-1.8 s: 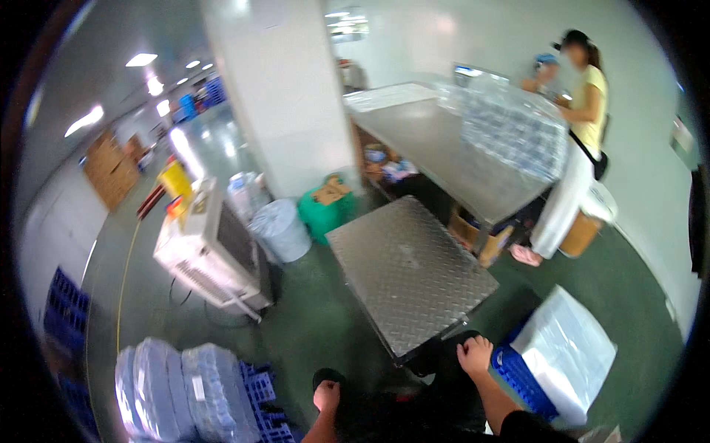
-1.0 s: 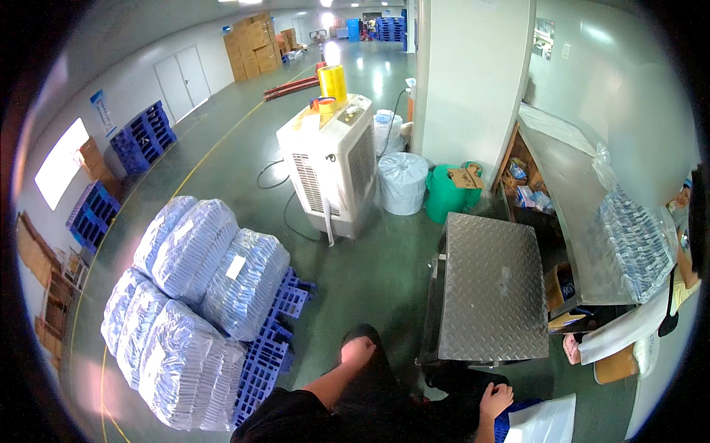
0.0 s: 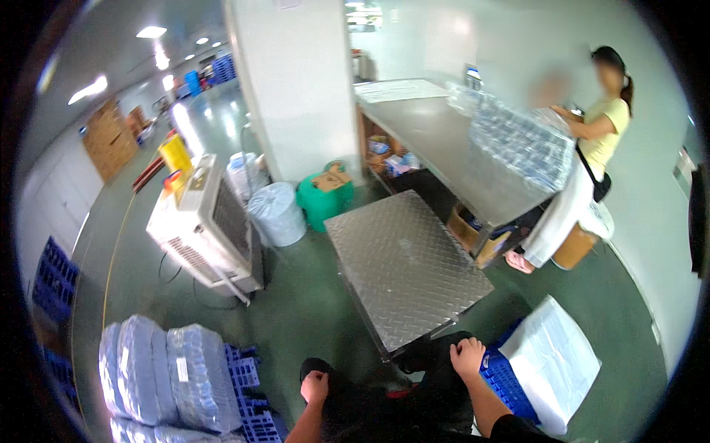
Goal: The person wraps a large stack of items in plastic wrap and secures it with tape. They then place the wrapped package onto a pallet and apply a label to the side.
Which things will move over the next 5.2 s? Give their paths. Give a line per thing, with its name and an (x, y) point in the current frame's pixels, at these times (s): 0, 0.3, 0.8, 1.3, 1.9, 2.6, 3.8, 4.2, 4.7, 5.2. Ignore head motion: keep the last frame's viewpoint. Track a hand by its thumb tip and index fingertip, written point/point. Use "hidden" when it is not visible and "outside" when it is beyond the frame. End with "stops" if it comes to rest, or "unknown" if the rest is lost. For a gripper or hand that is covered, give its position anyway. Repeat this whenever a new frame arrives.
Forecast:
right hand: (453, 347)/(460, 350) (451, 349)/(458, 352) (450, 348)/(456, 352) (446, 348)/(452, 348) (446, 347)/(453, 347) (450, 347)/(459, 344) (455, 334)/(463, 330) (457, 333)/(465, 328) (458, 332)/(465, 328) (457, 339)/(465, 334)

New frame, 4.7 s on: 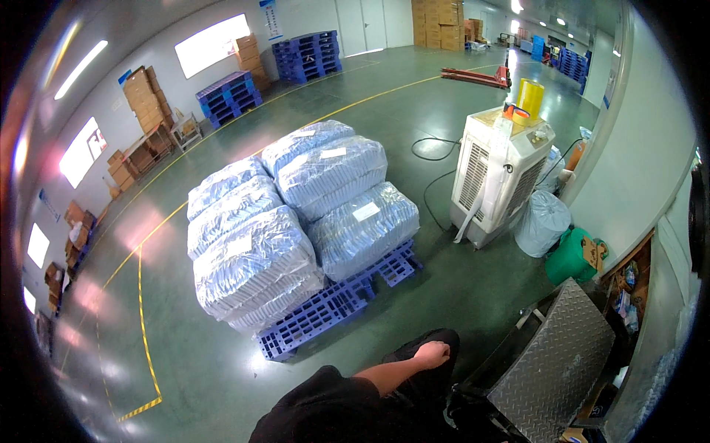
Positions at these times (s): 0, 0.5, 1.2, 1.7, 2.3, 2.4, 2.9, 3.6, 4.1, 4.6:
left hand: (447, 358)/(446, 355) (441, 358)/(440, 355) (441, 351)/(439, 344) (436, 345)/(432, 341) (436, 345)/(433, 342) (437, 344)/(433, 341) (437, 347)/(434, 343) (442, 357)/(439, 354) (445, 356)/(443, 354) (438, 350)/(434, 348)
right hand: (507, 442)/outside outside outside (496, 442)/outside (496, 442)/outside (496, 442)/outside outside outside outside (479, 442)/outside

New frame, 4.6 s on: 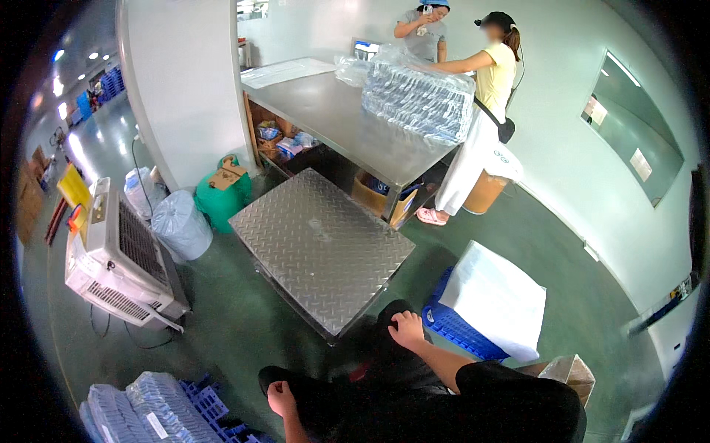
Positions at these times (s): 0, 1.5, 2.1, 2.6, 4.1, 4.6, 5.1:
large clear plastic bag of stacked white packets: (417, 97) (417, 97) (417, 97) (417, 97) (417, 97) (385, 106) (375, 81)
left hand: (284, 382)/(282, 385) (200, 343)/(202, 346) (179, 281)/(179, 287) (183, 258)/(179, 266) (341, 51)/(334, 56) (340, 49)/(344, 54) (297, 33)/(299, 37)
right hand: (391, 327)/(395, 320) (370, 392)/(373, 393) (328, 376)/(330, 380) (281, 379)/(286, 381) (444, 105)/(454, 117) (468, 96)/(466, 100) (486, 81)/(486, 82)

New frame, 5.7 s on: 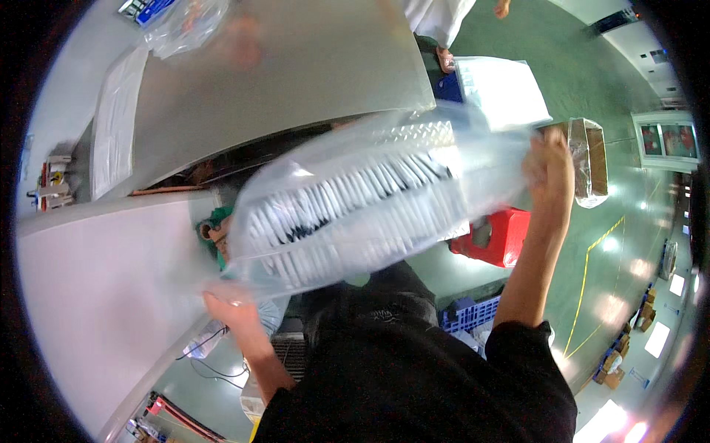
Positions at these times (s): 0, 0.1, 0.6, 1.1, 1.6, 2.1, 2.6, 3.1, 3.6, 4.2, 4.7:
large clear plastic bag of stacked white packets: (349, 210) (368, 227) (392, 227) (393, 228) (391, 232) (395, 229) (392, 229) (392, 227) (388, 222) (386, 228) (378, 221)
left hand: (204, 284)/(211, 285) (227, 285)/(236, 294) (230, 289)/(241, 300) (207, 302)/(216, 313) (196, 297)/(190, 289) (198, 275)/(200, 272) (271, 279)/(247, 245) (226, 255)/(230, 240) (202, 244)/(209, 232) (270, 255)/(275, 261) (221, 209)/(227, 202)
right hand: (544, 140)/(553, 150) (553, 186)/(561, 196) (570, 191)/(575, 194) (575, 179)/(573, 173) (584, 204)/(585, 199) (582, 204)/(580, 195) (514, 224)/(522, 191) (524, 188)/(523, 186) (534, 176)/(524, 170) (506, 181)/(498, 181) (500, 160)/(488, 160)

